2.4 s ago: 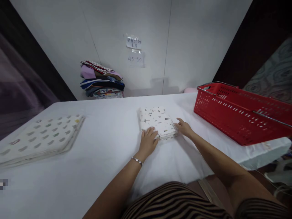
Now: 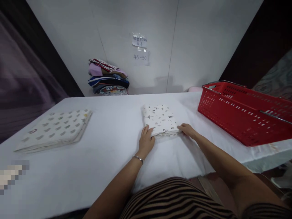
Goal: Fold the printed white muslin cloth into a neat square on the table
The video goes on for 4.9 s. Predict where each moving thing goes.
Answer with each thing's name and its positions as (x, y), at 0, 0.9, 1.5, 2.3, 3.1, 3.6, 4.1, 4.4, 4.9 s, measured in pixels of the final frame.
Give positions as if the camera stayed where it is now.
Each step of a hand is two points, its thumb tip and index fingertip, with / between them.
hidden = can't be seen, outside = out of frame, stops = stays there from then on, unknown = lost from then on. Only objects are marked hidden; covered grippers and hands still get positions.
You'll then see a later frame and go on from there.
left hand: (151, 137)/(153, 129) (157, 136)/(154, 127) (151, 133)/(153, 127) (152, 134)/(151, 122) (145, 136)/(147, 129) (143, 138)/(145, 130) (146, 136)/(147, 132) (144, 135)/(146, 132) (145, 138)/(149, 132)
right hand: (177, 127)/(179, 130) (173, 115)/(176, 117) (171, 112)/(174, 113) (169, 109)/(170, 111) (174, 125)/(175, 127) (173, 128)/(174, 130) (172, 124)/(174, 125) (171, 121)/(173, 123) (173, 130)/(175, 132)

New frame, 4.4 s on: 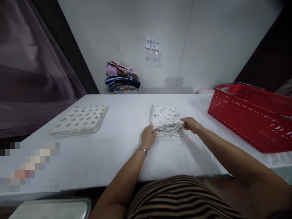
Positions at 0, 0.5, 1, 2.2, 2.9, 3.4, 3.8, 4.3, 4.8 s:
white muslin cloth with small prints: (167, 120) (166, 120) (166, 121) (154, 120) (154, 121) (154, 123) (154, 124) (156, 126) (155, 128)
left hand: (153, 131)/(155, 129) (154, 134)/(158, 128) (156, 135)/(156, 128) (157, 137)/(156, 131) (155, 139)/(158, 137) (158, 144)/(159, 139) (143, 142)/(150, 137) (145, 124)/(144, 121) (146, 125)/(141, 120)
right hand: (180, 120)/(181, 122) (181, 128)/(183, 131) (180, 130)/(181, 132) (181, 116)/(180, 117) (175, 114)/(177, 115) (175, 118)/(175, 117) (174, 123)/(174, 120) (166, 118)/(166, 111) unknown

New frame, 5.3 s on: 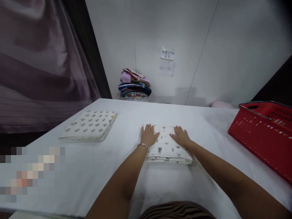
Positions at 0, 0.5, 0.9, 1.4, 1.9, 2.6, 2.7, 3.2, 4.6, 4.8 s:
left hand: (159, 133)/(153, 126) (158, 133)/(153, 126) (157, 136)/(153, 129) (156, 140)/(152, 133) (157, 152)/(156, 144) (162, 157)/(163, 153) (163, 157)/(164, 154) (163, 155)/(165, 154) (163, 160)/(164, 157) (163, 158)/(164, 156)
right hand: (171, 134)/(174, 127) (161, 137)/(163, 129) (160, 136)/(163, 128) (168, 143)/(169, 133) (188, 154)/(184, 149) (180, 158)/(176, 155) (178, 157)/(174, 154) (180, 156)/(176, 156) (179, 162)/(176, 158) (179, 160)/(175, 157)

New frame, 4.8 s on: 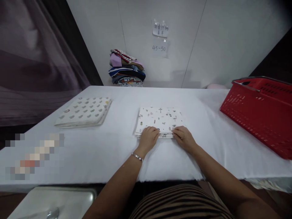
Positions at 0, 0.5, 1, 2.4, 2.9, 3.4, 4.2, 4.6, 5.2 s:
left hand: (159, 133)/(160, 133) (159, 133)/(159, 134) (159, 135)/(160, 133) (159, 136)/(160, 133) (159, 133)/(159, 132) (159, 133)/(159, 132) (160, 138)/(160, 132) (159, 134)/(160, 132) (159, 129)/(160, 126)
right hand: (174, 134)/(170, 132) (175, 135)/(171, 134) (174, 136)/(171, 134) (174, 135)/(170, 133) (174, 135)/(170, 130) (175, 133)/(170, 130) (175, 137)/(170, 132) (174, 135)/(170, 130) (175, 128)/(172, 126)

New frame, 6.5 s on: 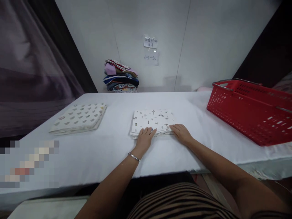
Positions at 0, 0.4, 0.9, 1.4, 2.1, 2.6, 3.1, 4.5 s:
left hand: (147, 136)/(156, 130) (148, 135)/(156, 130) (148, 135)/(156, 130) (151, 136)/(156, 131) (136, 139)/(133, 132) (135, 139)/(132, 134) (133, 137)/(132, 133) (132, 139)/(131, 134)
right hand: (173, 131)/(169, 127) (178, 131)/(175, 127) (180, 132)/(176, 129) (161, 134)/(158, 126) (151, 134)/(149, 129) (136, 133)/(136, 134) stops

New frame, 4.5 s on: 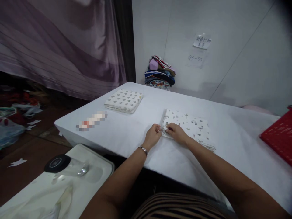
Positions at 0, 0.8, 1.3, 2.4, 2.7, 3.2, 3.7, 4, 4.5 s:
left hand: (159, 133)/(160, 128) (161, 132)/(162, 135) (161, 135)/(162, 133) (160, 134)/(160, 130) (163, 133)/(162, 130) (162, 132)/(162, 134) (161, 131)/(163, 133) stops

